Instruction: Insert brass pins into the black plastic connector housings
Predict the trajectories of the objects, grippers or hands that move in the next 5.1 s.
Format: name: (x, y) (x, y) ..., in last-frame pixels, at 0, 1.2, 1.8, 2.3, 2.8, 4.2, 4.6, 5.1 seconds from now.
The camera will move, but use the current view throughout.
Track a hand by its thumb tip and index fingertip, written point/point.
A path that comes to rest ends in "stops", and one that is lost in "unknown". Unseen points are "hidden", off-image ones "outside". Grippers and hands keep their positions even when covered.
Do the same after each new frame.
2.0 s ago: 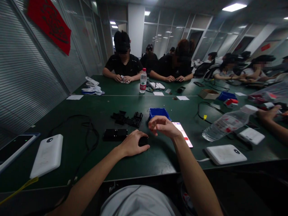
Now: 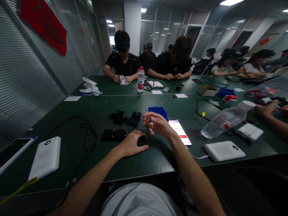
right hand: (151, 118)/(144, 117) (149, 120)/(147, 117) (148, 124)/(147, 119) (151, 120)/(146, 120) (149, 123)/(146, 120) (149, 122)/(146, 120) (147, 123)/(149, 119) (146, 123)/(144, 119)

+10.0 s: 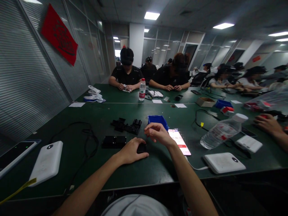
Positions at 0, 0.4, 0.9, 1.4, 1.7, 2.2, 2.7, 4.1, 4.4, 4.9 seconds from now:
left hand: (148, 154)/(146, 145) (147, 155)/(146, 145) (147, 155)/(147, 145) (149, 155)/(147, 145) (147, 144)/(148, 143) stops
right hand: (148, 131)/(145, 130) (151, 128)/(147, 130) (147, 127)/(144, 130) (151, 119)/(143, 127) (150, 119)/(144, 129) (152, 120)/(144, 127) (145, 130)/(143, 127) (152, 118)/(149, 134) (149, 126)/(147, 130) (152, 122)/(144, 126)

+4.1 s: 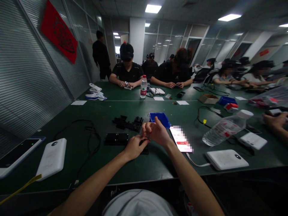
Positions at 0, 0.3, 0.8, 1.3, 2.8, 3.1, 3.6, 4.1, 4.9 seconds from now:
right hand: (154, 116)/(151, 131) (151, 123)/(148, 127) (154, 119)/(146, 124) (151, 122)/(146, 125) (148, 137)/(147, 129) (149, 137)/(148, 131) (148, 139)/(148, 134) (148, 139)/(147, 132) (149, 138)/(146, 132)

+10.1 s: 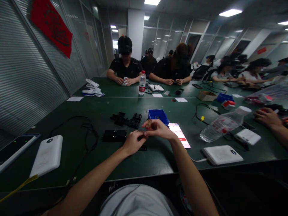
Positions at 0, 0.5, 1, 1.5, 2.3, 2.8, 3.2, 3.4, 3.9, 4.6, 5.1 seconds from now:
left hand: (146, 137)/(148, 138) (147, 137)/(149, 137) (149, 151)/(148, 136) (149, 148)/(146, 140) stops
right hand: (145, 135)/(143, 129) (145, 135)/(143, 127) (146, 136)/(144, 130) (147, 134)/(142, 128) (147, 135)/(145, 128) (147, 134)/(142, 123) (147, 131)/(142, 122) (146, 131)/(142, 126) (146, 132)/(146, 127) (147, 131)/(144, 122) (146, 132)/(144, 127)

